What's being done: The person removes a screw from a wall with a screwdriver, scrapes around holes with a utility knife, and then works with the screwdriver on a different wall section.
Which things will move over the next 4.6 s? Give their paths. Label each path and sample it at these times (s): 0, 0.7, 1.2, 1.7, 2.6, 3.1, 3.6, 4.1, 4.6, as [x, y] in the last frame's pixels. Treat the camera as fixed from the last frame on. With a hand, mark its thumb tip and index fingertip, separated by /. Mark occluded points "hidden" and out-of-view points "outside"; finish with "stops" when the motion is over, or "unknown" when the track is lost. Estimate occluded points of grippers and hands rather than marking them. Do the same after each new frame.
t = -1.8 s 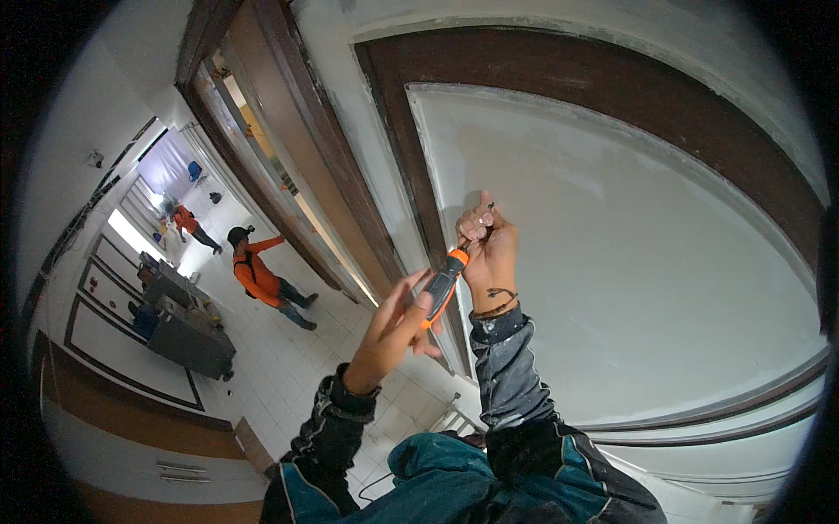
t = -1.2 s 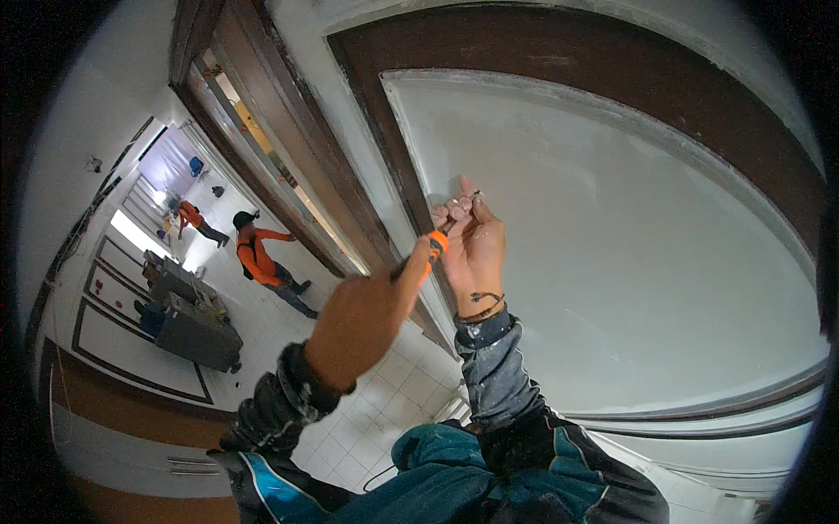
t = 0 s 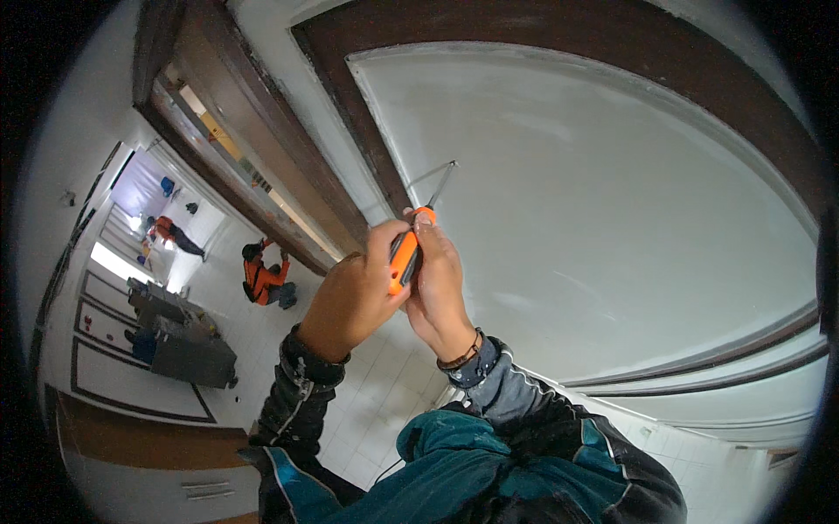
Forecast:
orange and black screwdriver: [418, 228] [435, 242] [433, 239] [436, 243] [427, 237] [400, 226] [377, 227] [380, 234] [385, 233]
small metal screw: [454, 162] [469, 174] [463, 181] [454, 175] [447, 166] [444, 161] stops
left hand: [404, 280]/[395, 234] [442, 210]/[461, 222] [427, 222]/[461, 220] [427, 252]/[448, 227] [396, 275]/[426, 252] [378, 219]/[400, 226] [385, 240]/[365, 225] [368, 220]/[398, 239] [385, 233]/[381, 238]
right hand: [422, 220]/[402, 217] [447, 234]/[414, 249] [430, 271]/[396, 271] [419, 305]/[396, 297] [425, 256]/[393, 205] [655, 212]/[662, 200] [673, 283]/[693, 255] [666, 292]/[693, 269] [677, 278]/[695, 252]

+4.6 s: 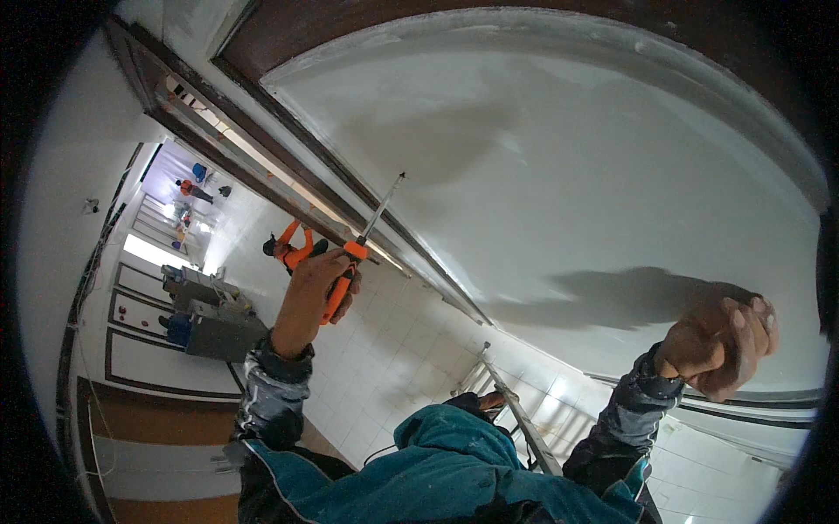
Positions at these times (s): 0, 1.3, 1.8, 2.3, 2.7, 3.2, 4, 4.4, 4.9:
orange and black screwdriver: [351, 257] [357, 262] [369, 258] [359, 259] [361, 254] [360, 257] [371, 262] stops
left hand: [345, 260]/[350, 260] [352, 265]/[372, 260] [348, 260]/[375, 243] [368, 268]/[354, 258] [332, 252]/[366, 243] [365, 269]/[347, 231] [355, 255]/[389, 267] [372, 261]/[363, 231] [371, 262]/[381, 227]
right hand: [710, 358]/[743, 319] [708, 383]/[741, 338] [720, 344]/[736, 308] [720, 371]/[743, 332] [721, 342]/[742, 309] [722, 379]/[750, 334] [728, 354]/[752, 317] [744, 350]/[761, 314] [735, 353]/[757, 327]

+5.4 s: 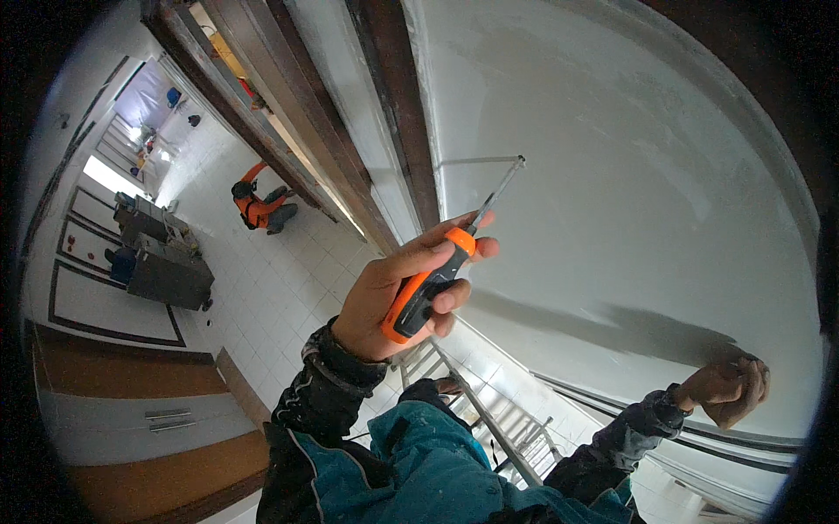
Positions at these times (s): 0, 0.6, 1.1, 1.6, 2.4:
orange and black screwdriver: [455, 249] [448, 249] [447, 243] [459, 354] [589, 455]
small metal screw: [520, 160] [507, 153] [510, 155] [468, 275] [656, 392]
left hand: [441, 241]/[473, 215] [467, 248]/[470, 192] [462, 247]/[467, 175] [464, 355]/[475, 339] [536, 196]/[473, 115]
right hand: [737, 388]/[755, 365] [731, 384]/[751, 362] [726, 367]/[745, 358] [728, 374]/[733, 353] [575, 472]/[571, 453]

